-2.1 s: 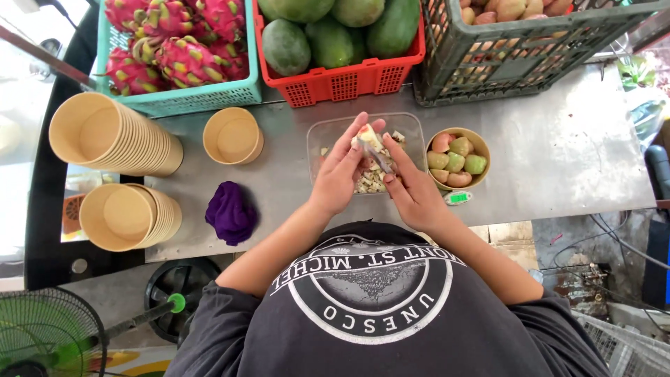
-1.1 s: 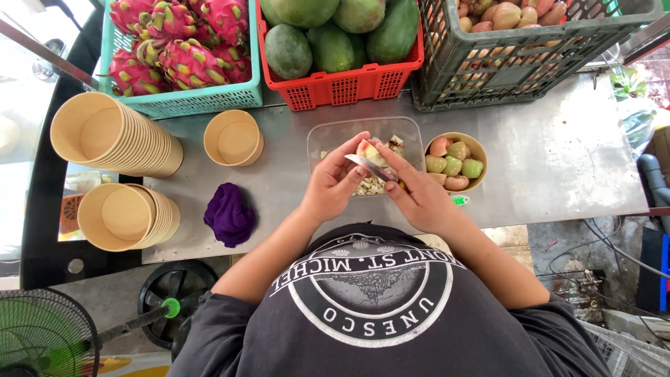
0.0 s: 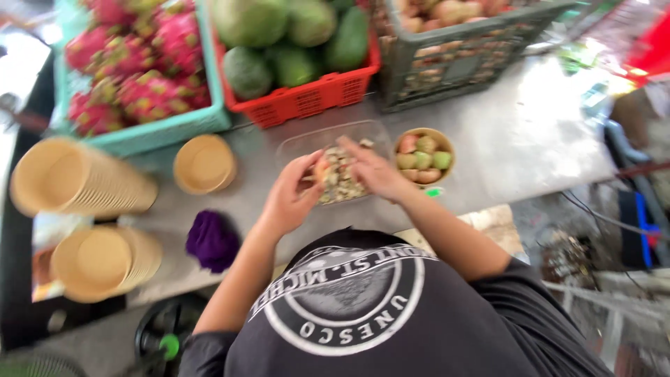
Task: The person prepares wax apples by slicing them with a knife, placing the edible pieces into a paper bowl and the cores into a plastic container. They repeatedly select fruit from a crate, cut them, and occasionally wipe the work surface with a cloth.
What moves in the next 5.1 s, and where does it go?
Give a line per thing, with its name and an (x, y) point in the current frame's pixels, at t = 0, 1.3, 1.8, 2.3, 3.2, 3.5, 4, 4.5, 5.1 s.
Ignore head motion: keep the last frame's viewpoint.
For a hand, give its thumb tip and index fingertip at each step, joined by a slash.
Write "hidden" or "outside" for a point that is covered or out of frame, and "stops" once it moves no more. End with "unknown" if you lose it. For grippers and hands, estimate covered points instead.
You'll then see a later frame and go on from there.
yellow-handled knife: hidden (447, 137) (445, 135) (415, 126) (415, 132) (408, 135) (442, 139) (471, 159) (482, 165)
left hand: (323, 187)/(319, 153) (344, 192)/(339, 166) (289, 168)/(298, 187) (286, 190)/(280, 169) (293, 193)/(288, 177) (293, 193)/(289, 176) (281, 191)/(284, 177) (358, 81)/(354, 45) outside
right hand: (356, 167)/(344, 140) (443, 149)/(448, 145) (437, 147)/(444, 140) (411, 144)/(417, 141) (413, 152)/(410, 140) (408, 154)/(410, 142) (432, 149)/(435, 134) (456, 163)/(458, 144) (473, 163)/(462, 157)

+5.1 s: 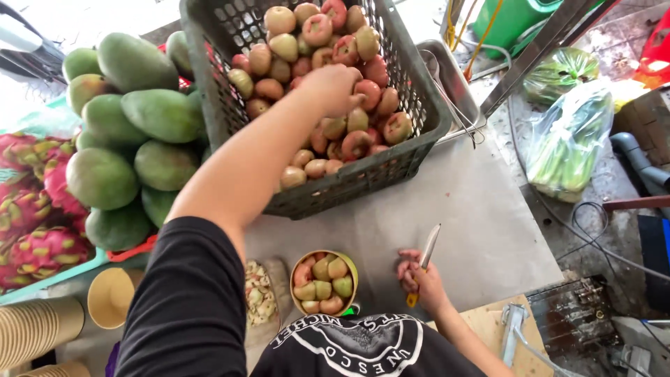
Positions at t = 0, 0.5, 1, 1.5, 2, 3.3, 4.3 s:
yellow-handled knife: (423, 264) (422, 263) (417, 263) (381, 267) hidden (210, 333) (191, 366)
pink wax apple: hidden hidden (352, 86) (222, 279) (173, 371) (164, 351) (167, 351)
left hand: (360, 101)/(353, 81) (360, 99)/(347, 84) (360, 94)/(348, 86) (189, 280)/(235, 250) outside/(171, 348) (168, 373)/(166, 332) (166, 370)/(164, 322)
right hand: (412, 263)/(402, 253) (414, 262)/(401, 257) (415, 258)/(399, 248) (388, 270)/(377, 237) outside/(238, 337) (205, 330)/(204, 318) outside/(188, 330)

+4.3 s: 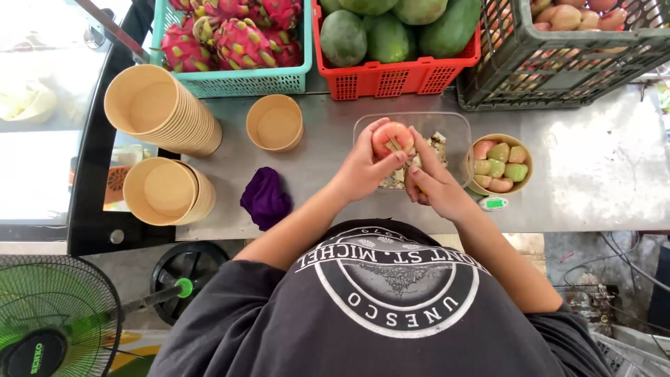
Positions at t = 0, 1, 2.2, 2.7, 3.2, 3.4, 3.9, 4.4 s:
yellow-handled knife: (406, 162) (415, 172) (416, 169) (403, 187) (399, 171) (396, 152) (409, 185) (406, 166)
pink wax apple: (392, 140) (392, 149) (361, 130) (378, 154) (389, 160) (397, 158) (387, 162) (382, 160)
left hand: (400, 150)/(387, 119) (395, 148)/(395, 139) (339, 116)/(371, 117) (393, 176)/(392, 126) (412, 179)/(407, 131) (412, 172)/(414, 127) (398, 176)/(406, 138) (395, 167)/(397, 134)
right hand: (414, 171)/(411, 130) (403, 171)/(404, 134) (417, 151)/(411, 171) (408, 187)/(400, 142) (404, 179)/(408, 140) (407, 173)/(410, 140) (420, 174)/(401, 188) (416, 182)/(415, 145)

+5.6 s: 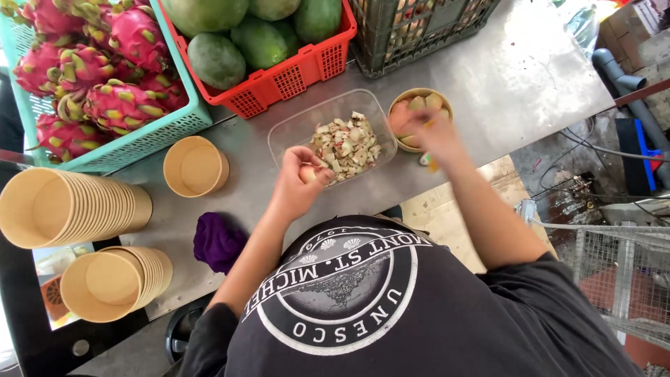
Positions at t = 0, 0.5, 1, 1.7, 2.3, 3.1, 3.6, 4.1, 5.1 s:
yellow-handled knife: (427, 152) (426, 86) (349, 146) (319, 174) (322, 116) (460, 124) (502, 116) (486, 121) (501, 95)
paper bowl of wax apple pieces: (421, 118) (421, 118) (421, 118) (421, 118) (421, 118) (421, 118) (421, 118) (421, 118) (467, 70)
pink wax apple: (310, 174) (299, 180) (314, 154) (300, 157) (295, 158) (432, 125) (424, 128) (424, 128) (470, 78)
pink wax apple wedge: (403, 118) (418, 108) (416, 110) (416, 110) (416, 110) (416, 110) (416, 110) (416, 110) (469, 51)
left hand: (329, 170)/(315, 154) (277, 151)/(301, 162) (290, 133)/(314, 128) (289, 137)/(297, 139) (280, 146)/(291, 133) (352, 174)/(315, 123) (295, 165)/(276, 131) (306, 168)/(300, 143) (282, 177)/(272, 158)
right hand: (408, 128)/(411, 121) (424, 103)/(422, 93) (366, 159)/(358, 131) (334, 185)/(317, 148) (343, 144)/(330, 116) (436, 124)/(442, 115) (479, 108)/(487, 115) (464, 121)/(471, 113) (493, 93)/(483, 98)

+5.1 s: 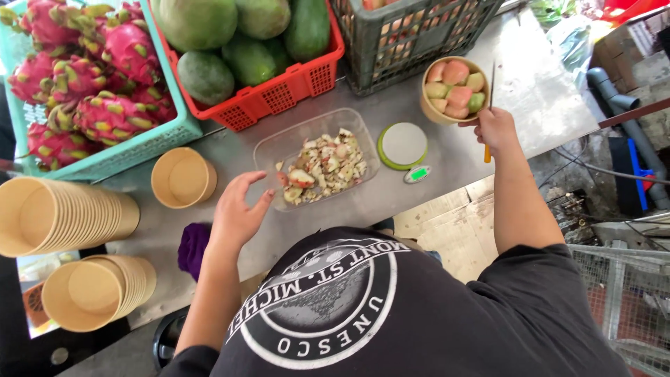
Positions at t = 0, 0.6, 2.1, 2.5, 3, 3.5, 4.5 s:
yellow-handled knife: (490, 113) (520, 67) (463, 150) (437, 157) (390, 169) hidden hidden
paper bowl of wax apple pieces: (453, 90) (478, 80) (482, 88) stops
brown paper bowl: (183, 178) (183, 178) (183, 178) (183, 178) (183, 178) (183, 178) (55, 287)
brown paper bowl: (82, 295) (82, 295) (82, 295) (82, 295) (64, 283) (262, 202) (413, 141)
pink wax apple: (459, 97) (482, 86) hidden hidden hidden hidden hidden
pink wax apple wedge: (455, 72) (482, 63) hidden hidden hidden hidden hidden
left hand: (271, 194)/(262, 176) (269, 186)/(261, 170) (163, 192)/(145, 185) (202, 182)/(202, 169) (116, 269)/(119, 272) (277, 243)/(272, 230) (108, 290)/(99, 284)
right hand: (482, 111)/(472, 116) (502, 68)/(511, 60) (443, 144)/(454, 135) (415, 157)/(424, 142) (369, 175)/(370, 160) (312, 222)/(301, 202) (408, 177)/(415, 160)

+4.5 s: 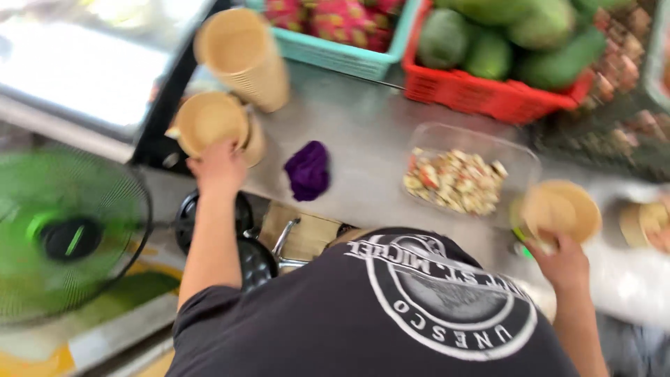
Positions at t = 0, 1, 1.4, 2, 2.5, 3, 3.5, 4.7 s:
yellow-handled knife: hidden (594, 258) (530, 212) (519, 193) (499, 167) (480, 142) (499, 197) (508, 171)
brown paper bowl: (211, 125) (231, 146) stops
brown paper bowl: (560, 214) (583, 212) stops
wax apple half: (426, 175) (450, 164) (511, 160) (516, 162) (507, 174) (470, 156) (475, 168) (468, 158)
left hand: (237, 153)/(232, 144) (443, 179)/(445, 151) (488, 183)/(510, 133) (520, 205)/(537, 134) (527, 189)/(525, 152) (476, 161)/(481, 141) (478, 181)/(491, 145) (480, 172)/(485, 141)
right hand: (526, 240)/(544, 230) (629, 243)/(624, 220) (543, 204)/(527, 164) (519, 205)/(529, 158) (492, 190)/(522, 158) (483, 183)/(507, 150) (513, 185)/(491, 170) (510, 183)/(513, 153)

